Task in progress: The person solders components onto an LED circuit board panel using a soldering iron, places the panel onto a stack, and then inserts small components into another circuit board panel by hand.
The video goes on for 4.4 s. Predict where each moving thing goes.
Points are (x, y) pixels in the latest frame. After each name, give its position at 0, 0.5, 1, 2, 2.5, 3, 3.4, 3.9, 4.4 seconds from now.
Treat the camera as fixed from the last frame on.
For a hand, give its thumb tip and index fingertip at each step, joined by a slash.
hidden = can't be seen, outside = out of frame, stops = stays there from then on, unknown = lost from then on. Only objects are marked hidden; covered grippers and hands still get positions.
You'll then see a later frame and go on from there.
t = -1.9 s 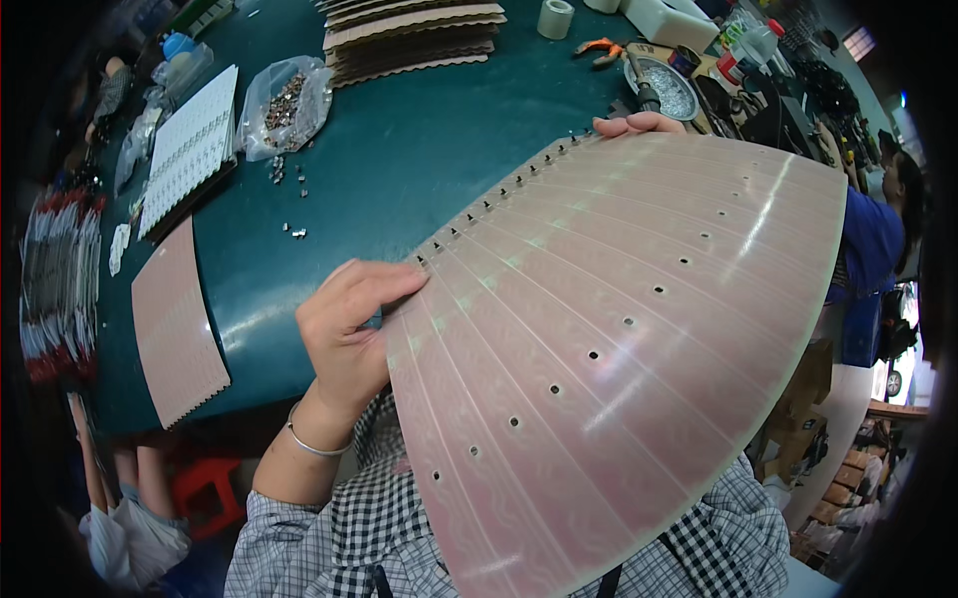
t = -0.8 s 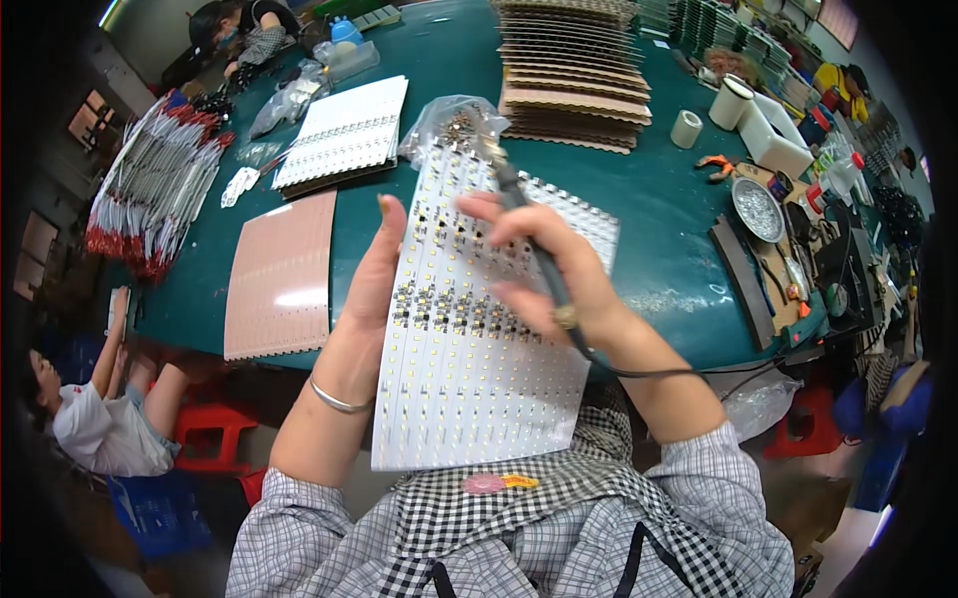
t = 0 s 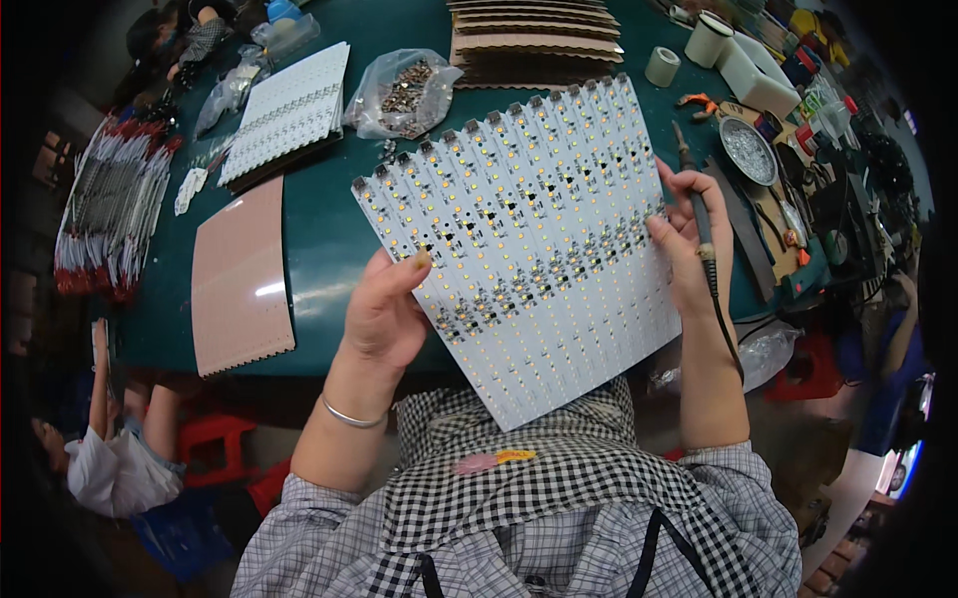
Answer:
soldering iron: (696, 191) (680, 163) (573, 276) (558, 285) (598, 272) (606, 267) (609, 263) (597, 263) (591, 263)
left hand: (414, 261)/(438, 207) (466, 266)/(456, 229) unknown
right hand: (650, 223)/(674, 179) (647, 199)/(652, 168) (575, 307)/(585, 266) (565, 314)/(572, 276) (609, 298)/(621, 260) (623, 291)/(625, 252) (629, 281)/(627, 245) (609, 280)/(614, 246) (599, 288)/(609, 249)

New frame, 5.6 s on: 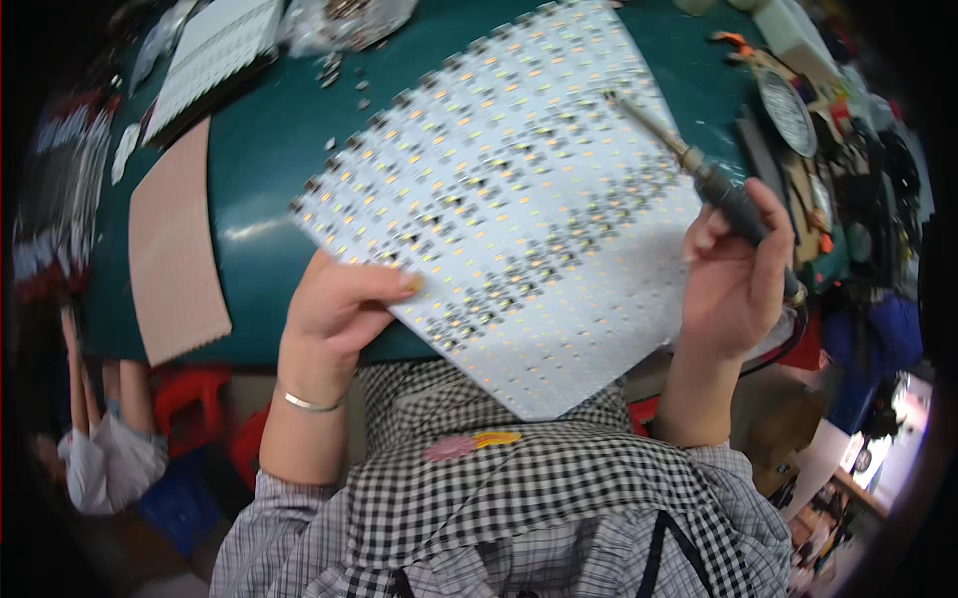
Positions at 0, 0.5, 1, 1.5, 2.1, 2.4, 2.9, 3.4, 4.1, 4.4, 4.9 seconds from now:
LED circuit board panel with fitted switches: (516, 224) (537, 209) (593, 86) (600, 280) (586, 291) (583, 276) (584, 274) (594, 281) (576, 279) (608, 299) (620, 318)
soldering iron: (723, 194) (796, 189) (866, 155) (788, 180) (788, 186) (783, 178) (784, 179) (782, 182) (784, 182) (787, 177) (778, 186)
left hand: (403, 288)/(414, 204) (395, 290)/(395, 193) (401, 288)/(367, 176) (418, 343)/(396, 263) (431, 360)/(404, 274) (425, 354)/(406, 267) (420, 352)/(401, 262) (402, 346)/(398, 259) (391, 397)/(308, 341) (371, 413)/(331, 354) (333, 412)/(285, 348)
right hand: (790, 247)/(743, 179) (782, 165)/(777, 144) (816, 132)/(860, 97) (768, 277)/(752, 209) (737, 270)/(747, 211) (725, 251)/(739, 200) (724, 251)/(738, 195) (730, 244)/(740, 200) (718, 224)/(737, 197) (725, 244)/(736, 205) (713, 262)/(728, 214)

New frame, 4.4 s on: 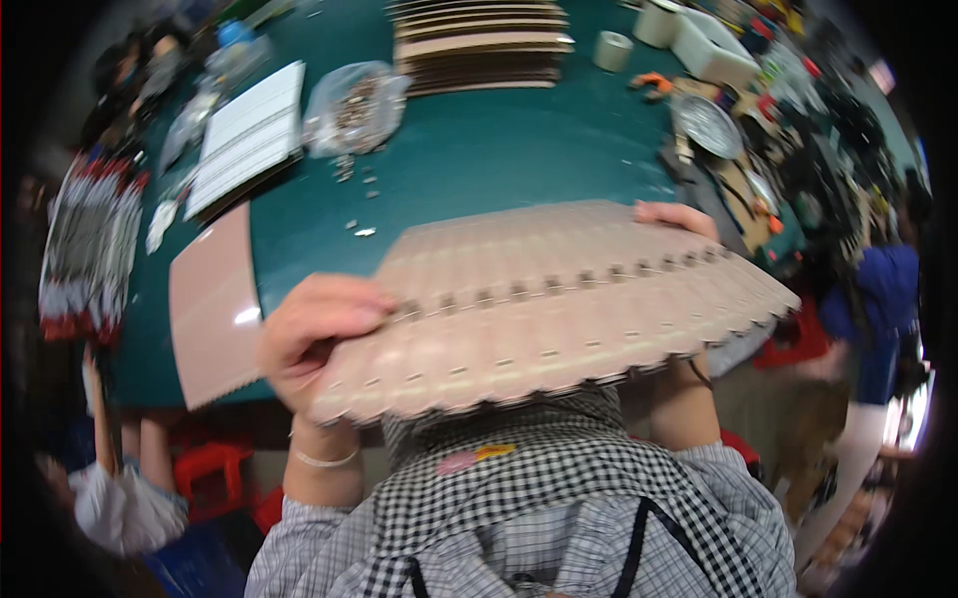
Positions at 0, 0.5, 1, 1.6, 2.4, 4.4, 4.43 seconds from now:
LED circuit board panel with fitted switches: (542, 287) (555, 300) (563, 203) (538, 265) stops
soldering iron: (687, 176) (679, 186) (767, 195) (679, 198) (533, 296) (687, 228) (689, 227)
left hand: (393, 352)/(371, 317) (368, 368)/(340, 328) (362, 294)/(348, 272) (445, 285)/(437, 263) (451, 281)/(443, 254) (448, 277)/(434, 245) (448, 276)/(434, 244)
right hand: (649, 244)/(652, 213) (639, 259)/(643, 221) (720, 184)/(761, 147) (666, 217)/(674, 178) (536, 323)/(552, 292) (659, 235)/(671, 207) (661, 233)/(673, 205)

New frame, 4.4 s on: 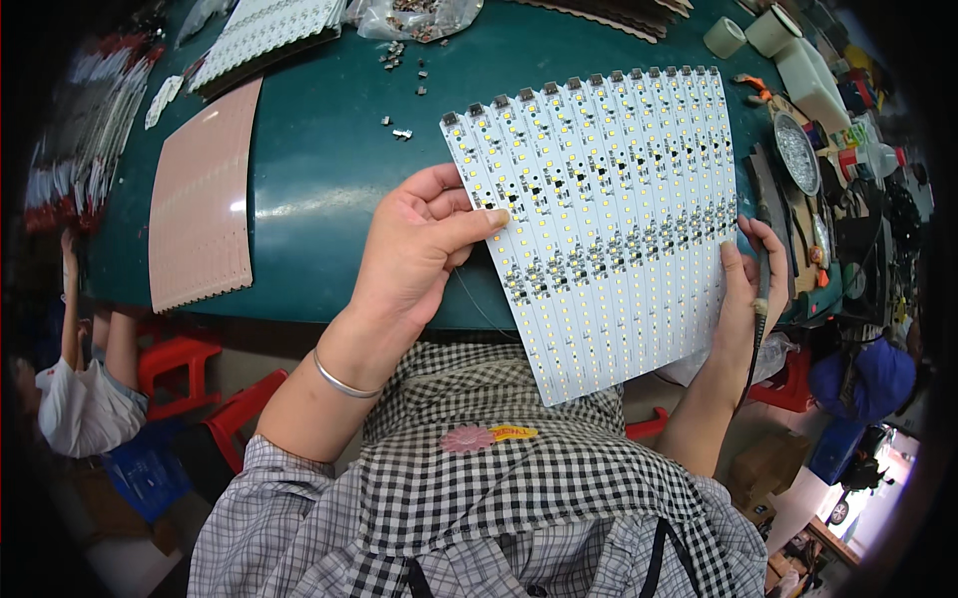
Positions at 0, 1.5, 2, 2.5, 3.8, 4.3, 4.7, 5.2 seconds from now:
LED circuit board panel with fitted switches: (606, 227) (651, 228) (649, 131) (605, 144) (575, 304) (567, 325) (570, 333) (563, 345)
soldering iron: (759, 251) (771, 193) (822, 252) (797, 278) (723, 202) stops
left hand: (500, 217)/(488, 172) (502, 231)/(489, 158) (497, 115)/(485, 65) (655, 247)/(730, 240) (430, 234)/(416, 193) (431, 212)/(406, 189) (432, 209)/(409, 185) (409, 204)/(392, 180)
right hand: (729, 245)/(749, 221) (764, 236)/(752, 196) (793, 242)/(817, 216) (741, 306)/(771, 306) (687, 222)/(697, 206) (697, 230)/(705, 206) (701, 231)/(709, 206) (696, 218)/(703, 209)

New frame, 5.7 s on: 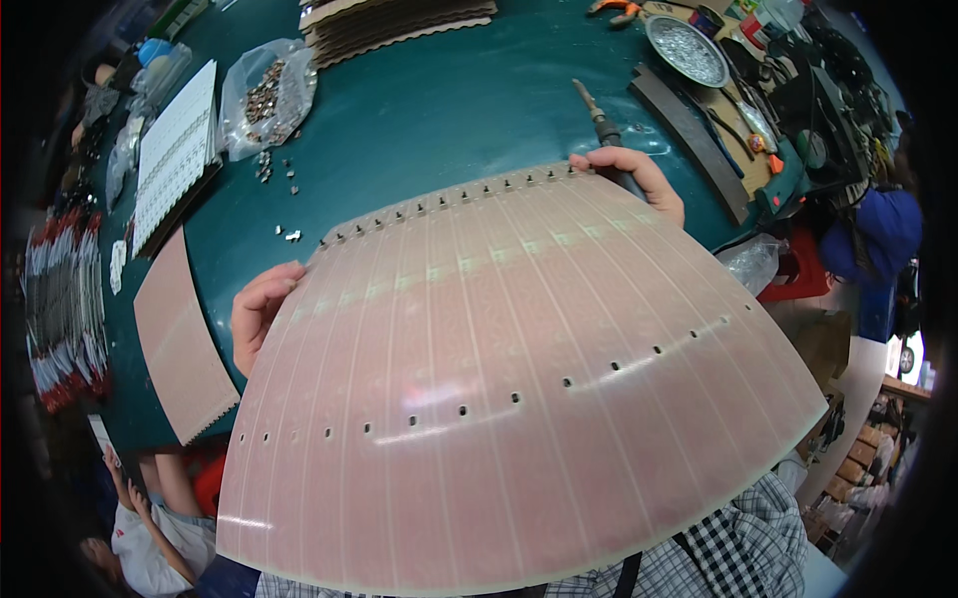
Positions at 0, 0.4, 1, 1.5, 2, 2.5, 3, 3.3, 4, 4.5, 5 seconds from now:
LED circuit board panel with fitted switches: (501, 359) (483, 306) (256, 178) (387, 95) hidden hidden outside outside stops
soldering iron: (611, 139) (618, 141) (669, 167) (664, 154) hidden hidden outside hidden (787, 49) (726, 89) (726, 89)
thin solder wire: hidden hidden hidden hidden hidden hidden hidden hidden hidden (337, 429) (245, 447)
left hand: (296, 300)/(288, 283) (312, 273)/(291, 249) (315, 154)/(333, 163) (435, 122)/(458, 123) (312, 284)/(329, 263) (280, 346)/(276, 334) (301, 356)/(294, 353) (299, 354)/(295, 350) (188, 404)/(198, 400) (335, 461)/(308, 448) (198, 513)/(199, 517)
right hand: (588, 182)/(591, 161) (587, 181)/(588, 160) (575, 278)/(618, 189) (589, 222)/(617, 184) unknown

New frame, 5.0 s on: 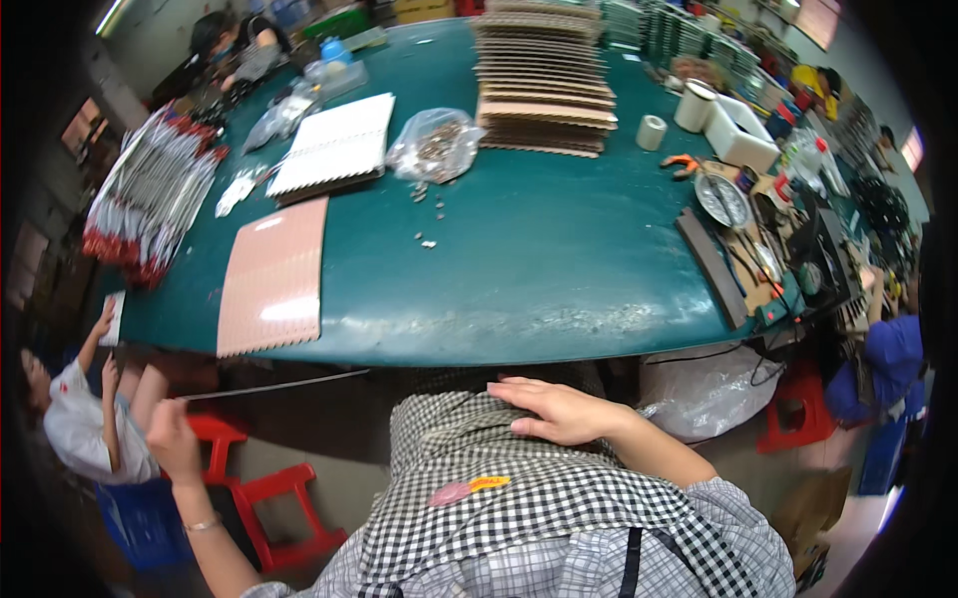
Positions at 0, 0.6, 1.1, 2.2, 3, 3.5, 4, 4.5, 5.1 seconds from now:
pink-backed circuit board panel: (274, 278) (285, 275) (294, 291) (560, 287) (564, 272) stops
small metal switch component: hidden hidden hidden hidden (646, 339) (663, 314) (663, 304) (666, 298) (651, 296)
left hand: (193, 407)/(190, 412) (244, 330)/(211, 321) (239, 382)/(247, 363) (439, 222)/(436, 213) (580, 393)/(591, 365) (569, 353)/(573, 337) (443, 196)/(432, 185) (450, 182)/(441, 175) (440, 222)/(437, 216)
right hand: (512, 423)/(495, 384) (542, 408)/(518, 381) (467, 360)/(449, 313) (633, 300)/(642, 263) (637, 345)/(640, 337) (668, 315)/(667, 307) (676, 299)/(675, 291) (668, 302)/(668, 296) (657, 300)/(659, 292)

